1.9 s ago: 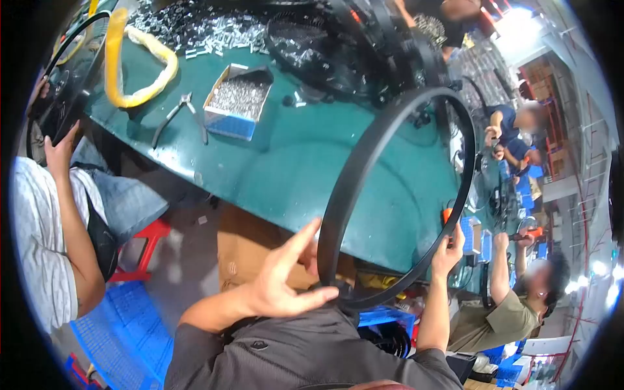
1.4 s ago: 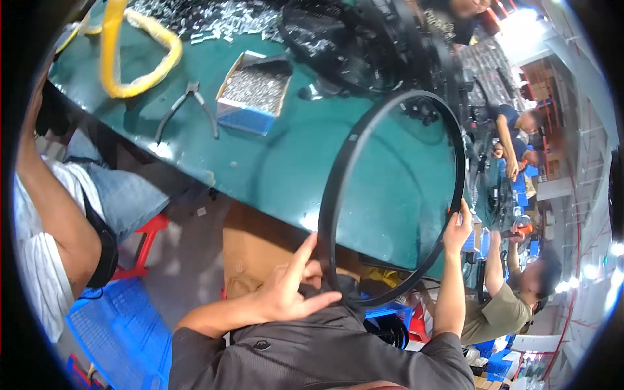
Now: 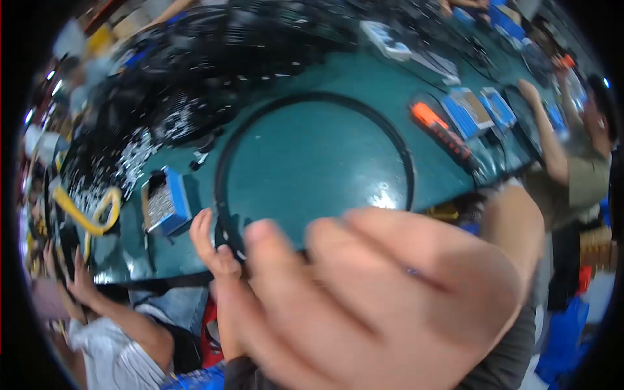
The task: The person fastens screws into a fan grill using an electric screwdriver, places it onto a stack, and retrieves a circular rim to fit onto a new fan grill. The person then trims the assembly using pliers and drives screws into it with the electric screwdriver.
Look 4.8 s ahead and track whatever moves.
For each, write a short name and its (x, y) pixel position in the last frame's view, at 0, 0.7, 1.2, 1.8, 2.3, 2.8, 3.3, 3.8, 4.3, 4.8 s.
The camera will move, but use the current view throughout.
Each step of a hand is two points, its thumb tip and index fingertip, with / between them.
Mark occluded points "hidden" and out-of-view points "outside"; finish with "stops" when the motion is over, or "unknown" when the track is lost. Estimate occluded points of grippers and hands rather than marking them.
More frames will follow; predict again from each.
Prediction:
black wire fan grill with motor housing: hidden (431, 24) (422, 33) (472, 18) (459, 33) (219, 297) (279, 211) (238, 197) (242, 181) (243, 176)
left hand: (227, 241)/(211, 208) (211, 239)/(206, 212) (212, 223)/(205, 209) (216, 225)/(202, 215) (194, 210)/(232, 122) (229, 361)/(196, 289) (204, 276)/(193, 251) (212, 229)/(196, 210) (217, 231)/(208, 212) (214, 231)/(204, 209)
right hand: (318, 309)/(277, 296) (437, 36)/(451, 12) (442, 35)/(444, 24) (478, 3)/outside unknown

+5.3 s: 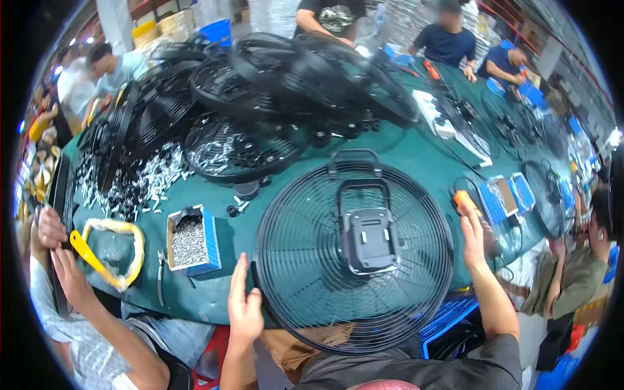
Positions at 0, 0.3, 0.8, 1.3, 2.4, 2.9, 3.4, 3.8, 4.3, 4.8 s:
black circular rim: (353, 258) (355, 259) (352, 245) (355, 241) (354, 248) (378, 243) (352, 247) (340, 246) stops
black wire fan grill with motor housing: (355, 253) (362, 254) (350, 242) (351, 239) (345, 248) (385, 239) (350, 245) (340, 239) stops
orange and black electric screwdriver: (472, 214) (472, 214) (472, 214) (472, 214) (472, 214) (472, 214) (472, 214) (472, 212) (505, 207) (526, 216)
left hand: (254, 292)/(244, 260) (277, 282)/(253, 252) (253, 251)/(236, 218) (251, 245)/(236, 211) (217, 243)/(212, 225) unknown
right hand: (463, 221)/(462, 202) (463, 236)/(453, 218) (439, 253)/(447, 230) (435, 256)/(446, 230) (437, 282)/(444, 229) (437, 284)/(443, 229) (438, 283)/(444, 228) (476, 234)/(487, 209) (505, 216)/(507, 200) (541, 207)/(534, 194)

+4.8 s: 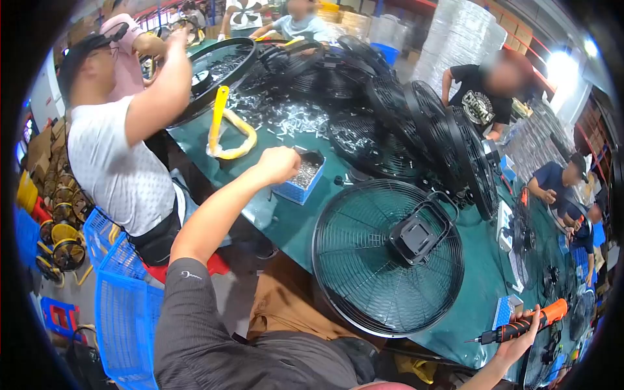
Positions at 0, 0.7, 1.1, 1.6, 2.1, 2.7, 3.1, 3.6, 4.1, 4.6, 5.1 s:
black circular rim: (388, 258) (388, 258) (388, 258) (388, 258) (389, 285) (387, 290) (387, 289) (389, 288) (385, 288) (389, 274) (395, 277)
black wire fan grill with motor housing: (392, 253) (392, 253) (392, 253) (392, 253) (387, 280) (385, 285) (383, 285) (384, 286) (379, 287) (390, 267) (397, 272)
orange and black electric screwdriver: (524, 324) (495, 335) (497, 339) (517, 346) (506, 315) (499, 305) (497, 298) (496, 297) (510, 317) (488, 349) (485, 335)
small silver screw: hidden (401, 315) (409, 313) (476, 312) (463, 306) hidden hidden hidden hidden hidden hidden
left hand: (292, 171)/(294, 169) (390, 316)/(396, 311) (399, 316)/(403, 314) (469, 308)/(471, 304) (466, 299)/(464, 306) (458, 301)/(453, 305) (456, 300)/(450, 304) (454, 300)/(450, 303) (457, 309)/(461, 300) (355, 324)/(365, 287) (361, 309)/(374, 276)
right hand: (539, 312)/(539, 303) (520, 342)/(536, 311) (516, 352)/(534, 317) (540, 355)/(553, 333) (517, 304)/(519, 289) (502, 296)/(508, 277) (490, 293)/(499, 269) (486, 299)/(496, 272) (516, 312)/(526, 287) (485, 336)/(503, 322) (479, 315)/(499, 307)

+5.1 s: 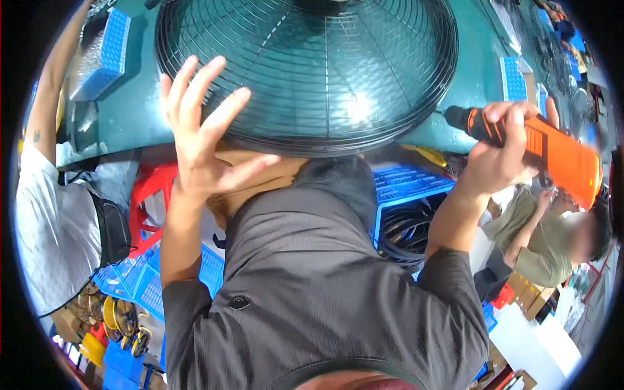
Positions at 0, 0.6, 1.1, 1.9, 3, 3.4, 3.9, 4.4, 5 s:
black circular rim: (307, 54) (290, 26) (290, 26) (290, 26) (290, 26) (290, 26) (305, 58) (297, 61) (282, 70)
black wire fan grill with motor housing: (310, 44) (302, 10) (302, 10) (302, 10) (302, 10) (302, 10) (308, 50) (307, 55) (308, 59)
orange and black electric screwdriver: (527, 143) (534, 136) (529, 130) (548, 169) (492, 225) (490, 236) (448, 221) (432, 196) (396, 179)
small silver screw: hidden hidden hidden (87, 98) (337, 180) (361, 187) hidden hidden hidden
left hand: (274, 150)/(243, 87) (79, 76)/(76, 70) (87, 67)/(90, 64) (78, 112)/(75, 86) (323, 185)/(322, 164) (343, 194)/(347, 175) (355, 144)/(347, 129) (302, 150)/(283, 87) (294, 149)/(277, 82)
right hand: (517, 109)/(546, 97) (516, 104)/(539, 96) (519, 106)/(534, 97) (556, 152)/(559, 141) (540, 279)/(586, 196) (512, 301)/(563, 239) (433, 289)/(508, 256) (412, 257)/(507, 197) (387, 245)/(433, 151)

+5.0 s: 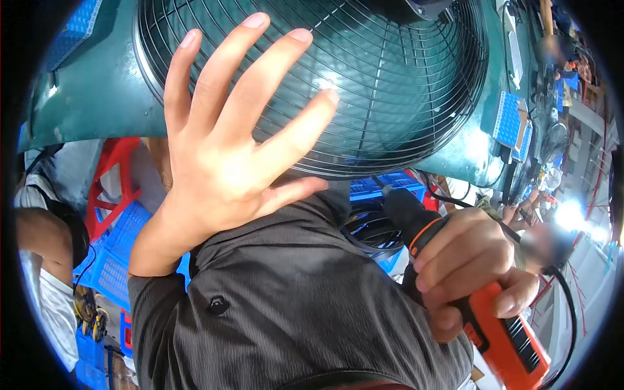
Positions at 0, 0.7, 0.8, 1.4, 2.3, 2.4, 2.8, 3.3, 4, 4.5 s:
black circular rim: (312, 68) (317, 47) (325, 27) (363, 20) (363, 13) stops
black wire fan grill with motor housing: (341, 58) (337, 34) (342, 16) (375, 7) (371, 2) stops
orange and black electric screwdriver: (468, 283) (523, 232) (525, 212) (504, 163) (517, 227) (520, 227) (526, 219) (524, 228) (512, 353) (502, 364)
left hand: (319, 180)/(322, 96) (316, 187)/(297, 67) (265, 151)/outside (246, 93)/(147, 34) unknown
right hand: (436, 318)/(521, 307) (514, 272)/(583, 225) (537, 229)/(564, 178) (491, 171)/(494, 139) (507, 195)/(532, 193) (510, 194)/(534, 194) (521, 192)/(538, 190) (526, 210)/(539, 205) (498, 368)/(528, 341) (479, 377)/(511, 364)

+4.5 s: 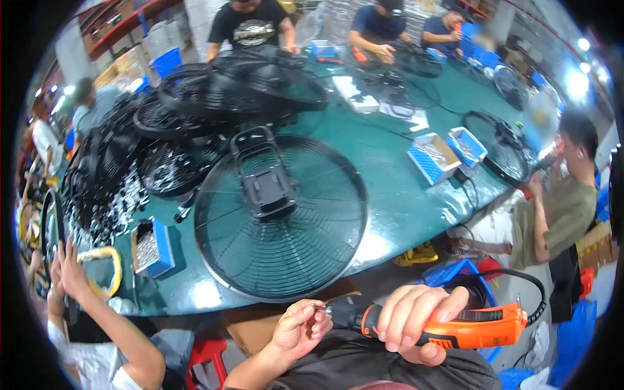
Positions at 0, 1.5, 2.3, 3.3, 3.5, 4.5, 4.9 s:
black circular rim: (281, 217) (281, 217) (283, 252) (285, 248) (287, 248) (282, 226) (265, 227)
black wire fan grill with motor housing: (279, 211) (279, 211) (287, 242) (295, 231) (296, 228) (282, 215) (264, 219)
orange and black electric screwdriver: (434, 323) (340, 301) (276, 269) (260, 297) (267, 291) (371, 248) (377, 181)
small silver screw: (321, 307) (313, 292) hidden hidden hidden hidden hidden
left hand: (305, 307)/(319, 303) (304, 314)/(323, 293) (273, 306)/(260, 275) (270, 297)/(259, 265) (271, 296)/(259, 265) (207, 239)/(192, 226) (246, 291)/(208, 279)
right hand: (421, 350)/(445, 315) (347, 323)/(355, 284) (279, 282)/(264, 242) (276, 322)/(240, 284) (281, 317)/(248, 286) (353, 260)/(362, 235) (371, 175)/(365, 167)

